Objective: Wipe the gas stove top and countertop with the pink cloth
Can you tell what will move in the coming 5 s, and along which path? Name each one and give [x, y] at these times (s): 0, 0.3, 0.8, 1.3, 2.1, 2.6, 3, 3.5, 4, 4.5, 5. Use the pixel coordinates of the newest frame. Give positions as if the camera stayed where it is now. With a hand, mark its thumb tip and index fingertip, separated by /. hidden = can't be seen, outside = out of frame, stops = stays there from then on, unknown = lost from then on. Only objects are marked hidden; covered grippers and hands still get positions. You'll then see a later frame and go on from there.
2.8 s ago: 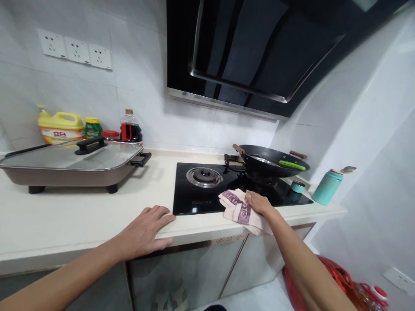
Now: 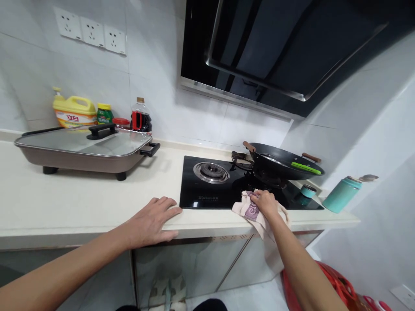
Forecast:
pink cloth with purple lettering: [255, 212] [256, 209] [256, 206] [257, 208] [224, 208] [250, 215] [277, 208] [238, 213] [185, 218] [194, 216] [263, 207]
left hand: [176, 230]/[181, 214] [176, 231]/[181, 214] [177, 231]/[182, 214] [176, 231]/[182, 213] [175, 229]/[180, 212] [174, 228]/[181, 211] [175, 229]/[181, 212] [176, 229]/[181, 213] [166, 214]/[180, 192] [172, 224]/[179, 200] [171, 225]/[175, 203]
right hand: [252, 196]/[253, 195] [256, 195]/[256, 194] [257, 193]/[257, 192] [258, 192]/[259, 188] [223, 188]/[223, 187] [252, 197]/[251, 198] [282, 194]/[286, 196] [243, 192]/[244, 196] [181, 190]/[183, 194] [195, 222]/[203, 203] [268, 203]/[267, 200]

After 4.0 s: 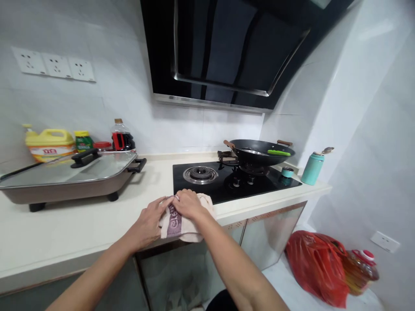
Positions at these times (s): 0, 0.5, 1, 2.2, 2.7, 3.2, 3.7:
pink cloth with purple lettering: [182, 221] [190, 217] [252, 195] [276, 188] stops
left hand: [164, 222]/[173, 198] [170, 229]/[174, 206] [170, 231]/[170, 210] [160, 230]/[164, 211] [166, 231]/[168, 212] stops
right hand: [173, 197]/[176, 200] [191, 221]/[196, 203] [255, 191]/[254, 188] [259, 183]/[256, 181] [255, 181]/[255, 185] stops

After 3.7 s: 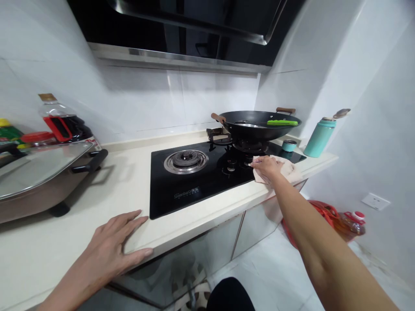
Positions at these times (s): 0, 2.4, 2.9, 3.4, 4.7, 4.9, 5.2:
pink cloth with purple lettering: [277, 169] [277, 166] [278, 170] [260, 174] [262, 176] [230, 187] [172, 212]
left hand: [144, 248]/[145, 219] [143, 247]/[146, 219] [144, 245]/[146, 219] [146, 245]/[146, 220] [149, 244]/[149, 218] [150, 244]/[149, 218] [149, 244]/[145, 211]
right hand: [250, 163]/[254, 166] [253, 161]/[253, 162] [252, 164]/[251, 165] [250, 164]/[250, 165] [241, 172]/[247, 169] [217, 185]/[223, 178] [153, 221]/[159, 200]

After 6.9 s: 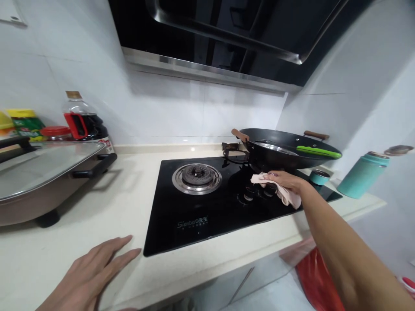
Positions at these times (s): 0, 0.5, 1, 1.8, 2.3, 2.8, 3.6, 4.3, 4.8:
pink cloth with purple lettering: [279, 187] [254, 178] [231, 175] [169, 219] [162, 217] [220, 216] [177, 236] [225, 244] [285, 220]
left hand: [124, 302]/[136, 253] [124, 307]/[136, 255] outside/[141, 255] [135, 284]/[126, 226] [105, 246]/[116, 220] [110, 257]/[125, 227] [120, 263]/[131, 232] [120, 254]/[129, 231] [123, 264]/[132, 237]
right hand: [261, 176]/[264, 182] [248, 178]/[250, 177] [217, 175]/[219, 173] [142, 226]/[148, 222] [168, 194]/[165, 199] [252, 198]/[251, 191] [162, 231]/[173, 217] [223, 231]/[226, 229] [281, 210]/[285, 207]

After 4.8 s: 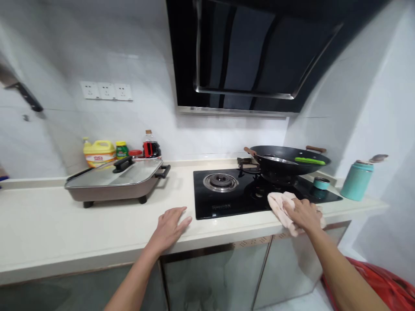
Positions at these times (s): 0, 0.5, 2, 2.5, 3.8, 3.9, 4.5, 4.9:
pink cloth with purple lettering: [290, 212] [189, 240] [194, 182] [193, 177] [202, 191] [200, 185] [229, 172] [243, 177]
left hand: [188, 218]/[187, 210] [182, 226]/[180, 206] [204, 177]/[196, 172] [198, 171]/[193, 169] [206, 184]/[205, 181] [204, 178]/[203, 176] [239, 171]/[231, 168] [252, 179]/[246, 174]
right hand: [285, 203]/[290, 203] [177, 232]/[179, 223] [246, 216]/[244, 208] [245, 216]/[244, 209] [242, 213]/[241, 206] [242, 214]/[240, 206] [242, 217]/[238, 209] [242, 211]/[239, 207]

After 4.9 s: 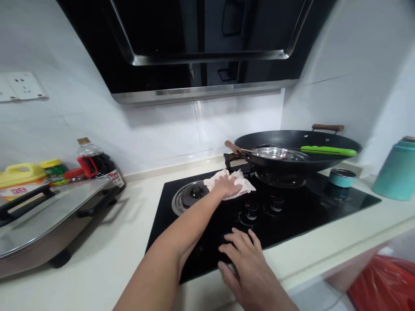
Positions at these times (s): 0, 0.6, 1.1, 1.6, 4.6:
pink cloth with purple lettering: [231, 184] [217, 217] [159, 289] [110, 298] [235, 190]
left hand: [242, 186]/[236, 178] [235, 225]/[231, 211] [169, 307]/[179, 265] [118, 298]/[133, 266] [246, 190]/[242, 193]
right hand: [224, 262]/[218, 254] [233, 250]/[234, 264] [235, 251]/[234, 255] [243, 245]/[243, 245] [280, 275]/[268, 268]

